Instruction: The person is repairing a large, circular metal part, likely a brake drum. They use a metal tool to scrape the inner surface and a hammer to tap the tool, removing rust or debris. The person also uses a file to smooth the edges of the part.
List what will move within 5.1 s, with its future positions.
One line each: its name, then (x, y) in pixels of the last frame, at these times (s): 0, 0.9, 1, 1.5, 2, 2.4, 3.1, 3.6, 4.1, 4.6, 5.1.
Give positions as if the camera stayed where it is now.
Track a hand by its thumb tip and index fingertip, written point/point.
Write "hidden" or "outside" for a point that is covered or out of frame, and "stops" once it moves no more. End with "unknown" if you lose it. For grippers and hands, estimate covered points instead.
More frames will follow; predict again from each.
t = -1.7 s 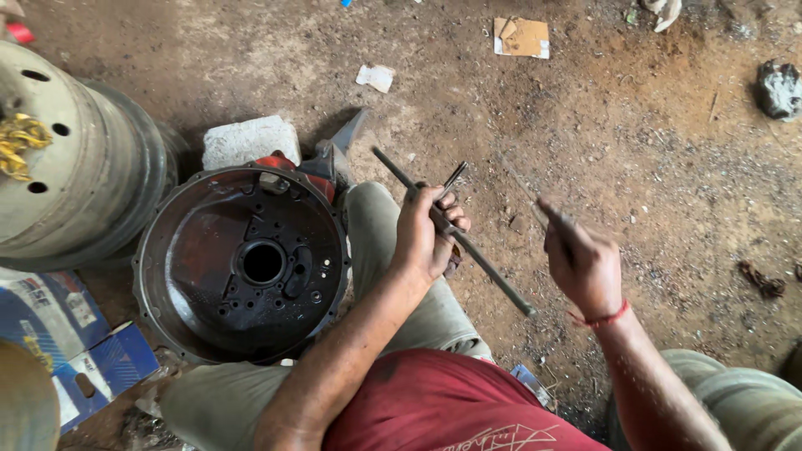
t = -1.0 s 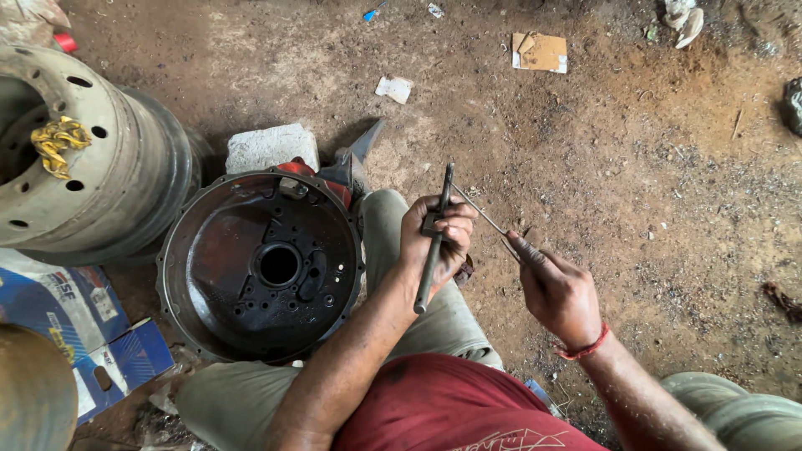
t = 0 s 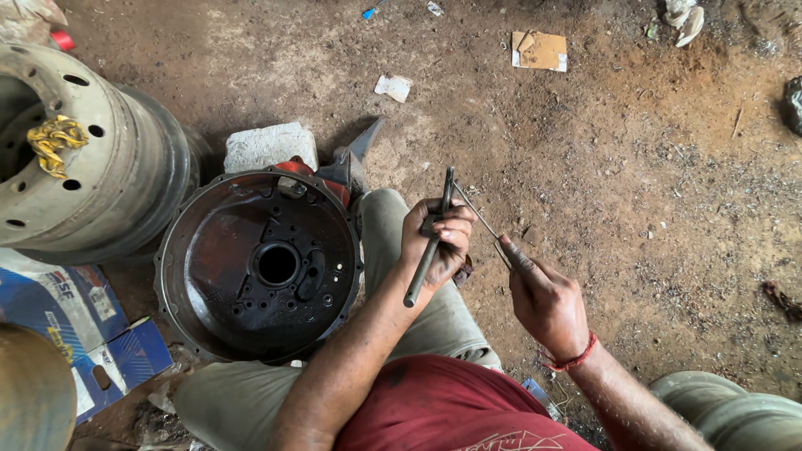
T-handle tap wrench with tap: (436, 225) (470, 209) (485, 206) (476, 203) (454, 212) (447, 212) (451, 210) (425, 203) (436, 226) (433, 227) (419, 224)
thin bent metal wire: (490, 231) (535, 209) (542, 206) (569, 193) (521, 232) (523, 229) (565, 190) (548, 171) (524, 185) (495, 201) (463, 219)
left hand: (439, 199)/(451, 205) (461, 170)/(469, 187) (470, 166)/(483, 181) (485, 181)/(479, 178) (466, 208)/(469, 215) (458, 217)/(464, 228) (468, 204)/(463, 207) (451, 190)/(429, 169) (439, 196)/(443, 205) (432, 198)/(430, 201) (414, 193)/(411, 195)
right hand: (514, 268)/(506, 232) (598, 239)/(604, 205) (555, 236)/(551, 205) (576, 235)/(574, 204) (566, 265)/(556, 244) (566, 254)/(551, 228) (595, 229)/(579, 199) (565, 208)/(553, 184) (559, 183)/(548, 153) (543, 206)/(528, 181) (510, 230)/(491, 218)

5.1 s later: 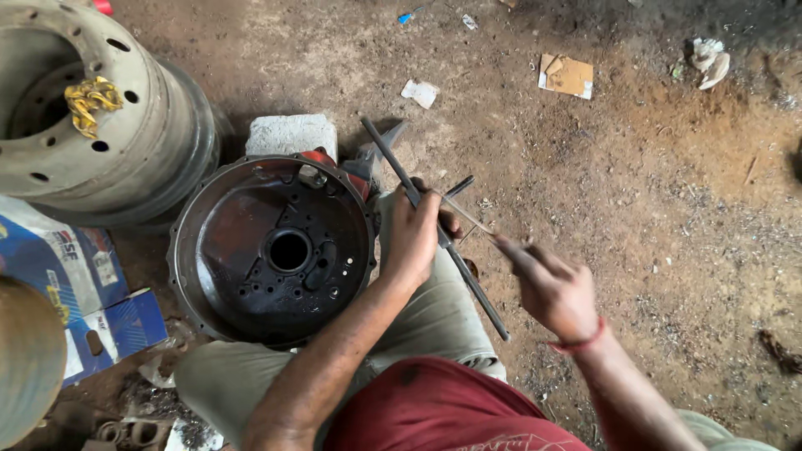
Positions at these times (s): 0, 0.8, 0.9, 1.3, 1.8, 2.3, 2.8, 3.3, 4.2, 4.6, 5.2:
T-handle tap wrench with tap: (435, 225) (340, 263) (314, 288) (295, 319) (240, 258) (217, 205) (239, 189) (241, 194) (240, 192) (266, 174) (254, 190)
thin bent metal wire: (481, 227) hidden hidden hidden (356, 201) (348, 196) (356, 208) stops
large round dark metal housing: (273, 251) (273, 251) (273, 251) (274, 242) (332, 244) (345, 251) stops
left hand: (435, 194)/(431, 196) (330, 239)/(335, 247) (302, 264)/(309, 271) (272, 296)/(278, 300) (235, 244)/(227, 244) (231, 196)/(207, 193) (247, 196)/(237, 176) (238, 198)/(246, 176) (232, 229)/(215, 222) (236, 228)/(210, 221) (288, 232)/(277, 226)

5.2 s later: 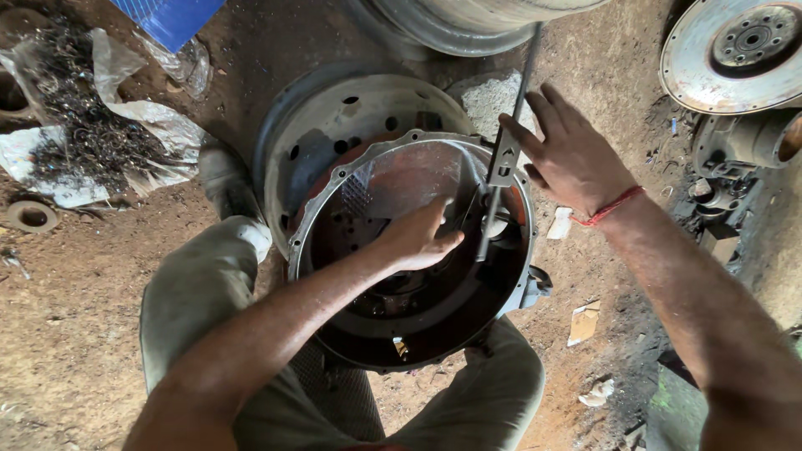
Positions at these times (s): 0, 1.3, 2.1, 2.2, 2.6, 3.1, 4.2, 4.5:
T-handle tap wrench with tap: (505, 155) (506, 153) (504, 147) (503, 146) (508, 141) (513, 140) (529, 157) (533, 162)
left hand: (462, 232)/(451, 193) (428, 191)/(431, 177) (412, 118)/(415, 113) (416, 121)/(419, 116) (404, 108)/(413, 103) (413, 114)/(419, 111) (392, 108)/(399, 105) (402, 126)/(409, 121)
right hand: (525, 157)/(507, 116) (519, 144)/(538, 166) (524, 165)/(516, 123) (525, 155)/(508, 124) (510, 142)/(532, 166) (509, 214)/(519, 205) (476, 203)/(477, 193) (483, 227)/(474, 210)

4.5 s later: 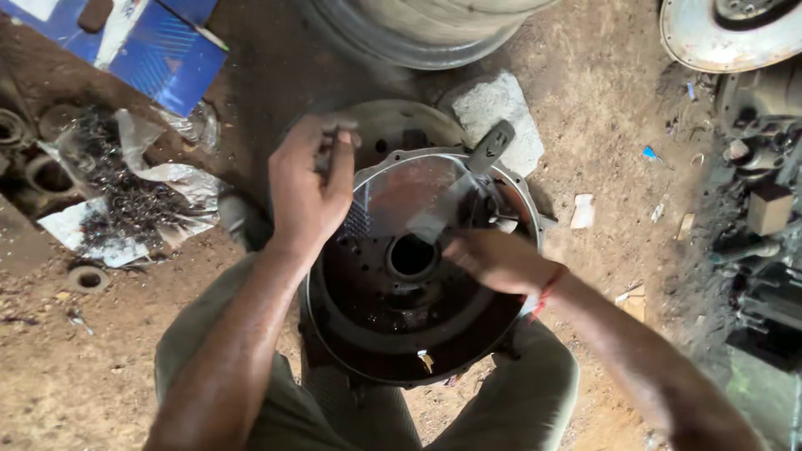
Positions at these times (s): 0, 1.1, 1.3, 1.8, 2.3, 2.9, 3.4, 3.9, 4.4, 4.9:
T-handle tap wrench with tap: (490, 147) (465, 125) (477, 146) (473, 156) (469, 154) (465, 152) (479, 145) (471, 146) (461, 138) (458, 151)
left hand: (339, 138)/(345, 131) (377, 170)/(381, 164) (373, 163)/(379, 160) (364, 156)/(378, 153) unknown
right hand: (449, 221)/(441, 204) (450, 163)/(468, 186) (415, 231)/(409, 192) (427, 160)/(432, 124) (463, 240)/(458, 226) (492, 211)/(481, 184) (500, 162)/(484, 116) (516, 112)/(509, 99) (449, 231)/(458, 227) (480, 114)/(496, 91)

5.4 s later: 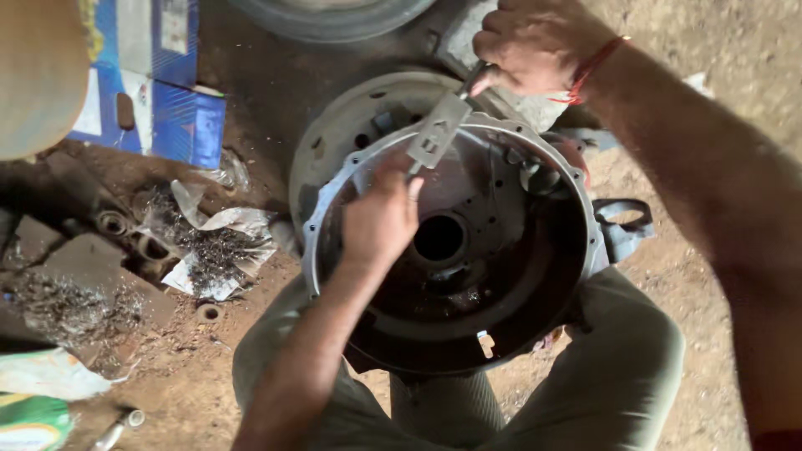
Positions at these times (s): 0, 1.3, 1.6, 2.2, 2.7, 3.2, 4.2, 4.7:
T-handle tap wrench with tap: (439, 130) (421, 107) (410, 94) (417, 116) (409, 118) (395, 161) (400, 133) (401, 113)
left hand: (415, 176)/(394, 181) outside (411, 113)/(376, 78) outside (435, 5)/outside (400, 202)/(376, 179) (374, 181)/(346, 180) (368, 159)/(341, 154)
right hand: (481, 86)/(505, 50) (397, 148)/(372, 175) (418, 59)/(423, 22) (451, 170)/(477, 195) (417, 153)/(426, 141) (425, 110)/(435, 74) (463, 85)/(467, 62) (463, 73)/(478, 54)

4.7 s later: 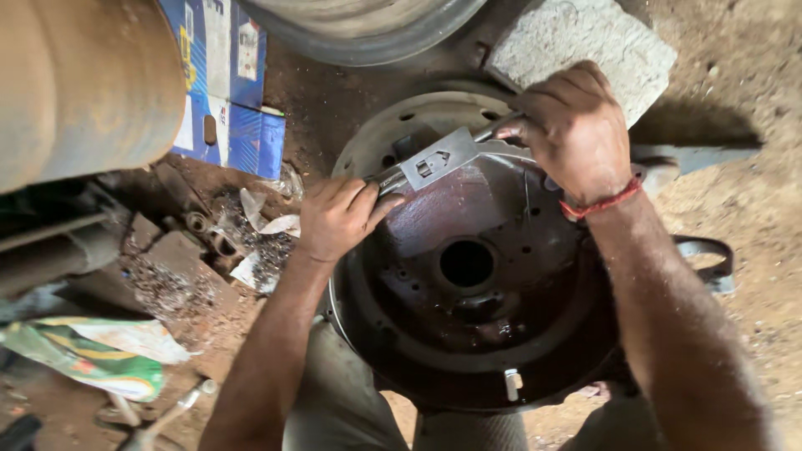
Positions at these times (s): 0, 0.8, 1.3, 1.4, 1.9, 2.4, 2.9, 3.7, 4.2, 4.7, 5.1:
T-handle tap wrench with tap: (439, 158) (450, 161) (457, 166) (452, 161) (474, 151) (496, 142) (533, 123) (504, 159) (517, 139) (535, 147) (524, 138)
left hand: (400, 197)/(374, 190) (364, 161)/(351, 174) (391, 171)/(373, 178) (409, 189)/(387, 192) (561, 265)/(557, 259) (447, 283)/(452, 269) (346, 225)/(339, 218) (294, 228)/(292, 219) (458, 246)/(462, 231) (297, 205)/(288, 202) (310, 202)/(300, 197)
right hand: (506, 126)/(524, 109) (519, 136)/(533, 125) (522, 146)/(541, 123) (524, 128)/(557, 97) (419, 125)/(451, 105) (479, 237)/(488, 240) (546, 136)/(561, 126) (348, 223)/(359, 209) (521, 244)/(548, 231) (470, 220)/(476, 205) (516, 201)/(482, 156)

